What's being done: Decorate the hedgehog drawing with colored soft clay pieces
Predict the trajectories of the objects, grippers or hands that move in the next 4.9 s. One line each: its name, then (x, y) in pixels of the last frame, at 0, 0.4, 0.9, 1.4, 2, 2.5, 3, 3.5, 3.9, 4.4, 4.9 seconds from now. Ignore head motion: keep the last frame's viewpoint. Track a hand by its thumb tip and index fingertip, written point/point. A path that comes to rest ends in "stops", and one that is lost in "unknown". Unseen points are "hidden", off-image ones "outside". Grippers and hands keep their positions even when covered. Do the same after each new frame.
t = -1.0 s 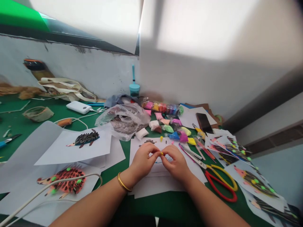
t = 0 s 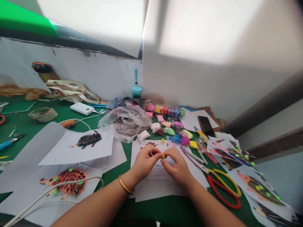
left hand: (162, 154)/(160, 156) (164, 157)/(165, 156) (162, 154)/(161, 158) (161, 153)/(162, 156) (164, 156)/(164, 157) (164, 156)/(162, 159) (161, 154)/(162, 155) (161, 153)/(162, 150) (162, 154)/(161, 156) (163, 156)/(164, 156) (163, 157)/(165, 153)

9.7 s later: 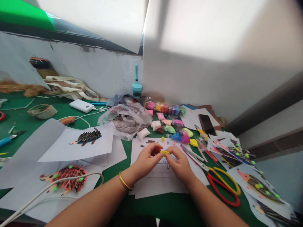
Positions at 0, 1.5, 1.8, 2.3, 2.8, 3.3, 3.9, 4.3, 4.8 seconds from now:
small piece of yellow soft clay: (165, 152) (164, 154) (164, 154) (164, 152) (164, 154) (163, 156) (164, 153) (163, 155) (161, 160)
left hand: (164, 153)/(163, 150) (164, 155)/(162, 156) (164, 153)/(164, 151) (164, 153)/(161, 155) (166, 157)/(165, 147) (168, 162)/(168, 153) (164, 153)/(163, 148) (163, 153)/(162, 147) (162, 159)/(163, 152)
right hand: (166, 154)/(167, 158) (165, 155)/(166, 159) (167, 154)/(167, 159) (166, 153)/(167, 157) (166, 154)/(167, 158) (166, 155)/(166, 159) (164, 156)/(165, 159) (165, 155)/(165, 156) (163, 161)/(163, 161)

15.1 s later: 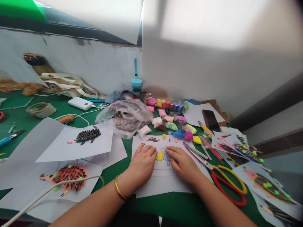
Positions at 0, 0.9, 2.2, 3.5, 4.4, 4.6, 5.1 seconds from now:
right hand: (173, 159)/(164, 151) (169, 160)/(161, 156) (169, 164)/(162, 159) (167, 161)/(161, 152) (165, 162)/(159, 156) stops

